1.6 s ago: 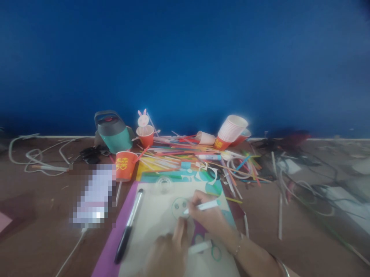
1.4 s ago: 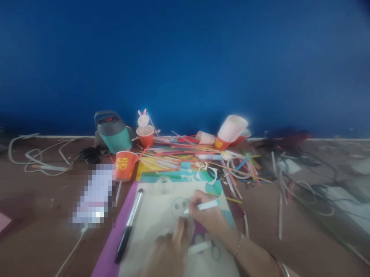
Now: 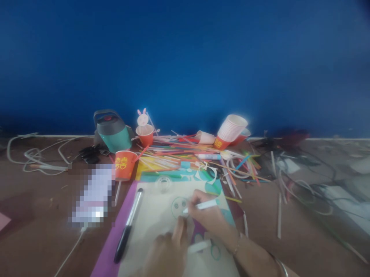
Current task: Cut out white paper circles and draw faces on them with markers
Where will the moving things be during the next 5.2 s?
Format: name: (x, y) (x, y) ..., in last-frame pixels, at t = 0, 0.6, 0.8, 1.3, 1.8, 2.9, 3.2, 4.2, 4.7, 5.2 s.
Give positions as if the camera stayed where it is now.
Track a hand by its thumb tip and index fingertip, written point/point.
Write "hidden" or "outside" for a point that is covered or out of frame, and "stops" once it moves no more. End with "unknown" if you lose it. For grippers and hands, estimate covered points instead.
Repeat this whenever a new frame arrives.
left hand: (171, 243)/(187, 222) (172, 242)/(188, 221) (172, 242)/(188, 221) (171, 242)/(186, 221) (167, 245)/(179, 225) stops
right hand: (190, 204)/(197, 209) (190, 204)/(196, 209) (190, 204)/(196, 209) (191, 200)/(198, 207) (192, 195)/(199, 204) (189, 204)/(197, 209) (189, 205)/(197, 210) (189, 207)/(195, 212) (188, 208)/(194, 212) (190, 203)/(197, 209)

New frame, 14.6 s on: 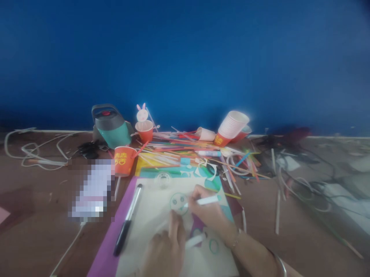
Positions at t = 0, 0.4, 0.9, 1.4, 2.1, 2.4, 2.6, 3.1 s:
white marker with green end: (203, 202) (202, 201) (207, 201) (199, 204) (199, 205) (199, 204) (200, 203) (214, 188)
right hand: (191, 198)/(196, 204) (191, 198)/(197, 204) (190, 197)/(197, 204) (186, 201)/(192, 207) (185, 201)/(192, 207) (185, 201)/(191, 207) (186, 199)/(193, 204) (200, 183)/(207, 193)

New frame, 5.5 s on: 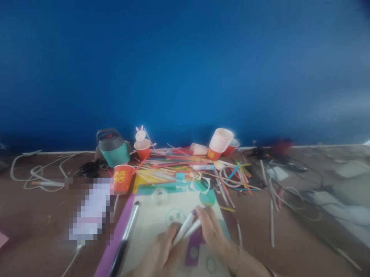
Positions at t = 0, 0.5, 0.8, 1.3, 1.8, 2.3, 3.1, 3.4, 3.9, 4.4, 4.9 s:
white marker with green end: (183, 229) (184, 232) (183, 233) (183, 240) (188, 245) (198, 271) stops
white marker with purple end: (192, 229) (191, 235) (190, 229) (196, 224) (205, 230) (200, 210) (199, 215) stops
left hand: (186, 237)/(188, 238) (183, 248)/(185, 235) (191, 238)/(189, 241) (187, 236)/(192, 231) (183, 248)/(190, 237) (168, 254)/(181, 240) (166, 257)/(183, 236) stops

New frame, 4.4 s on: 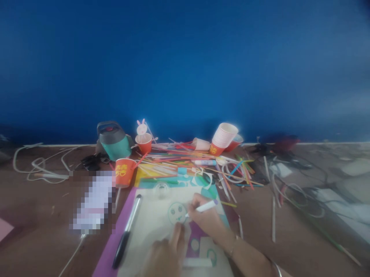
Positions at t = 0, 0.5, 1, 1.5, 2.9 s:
white marker with purple end: (201, 209) (202, 209) (201, 210) (201, 209) (197, 219)
right hand: (190, 206)/(197, 211) (189, 206)/(196, 211) (190, 208)/(196, 212) (189, 208)/(196, 212) (182, 216)/(189, 221)

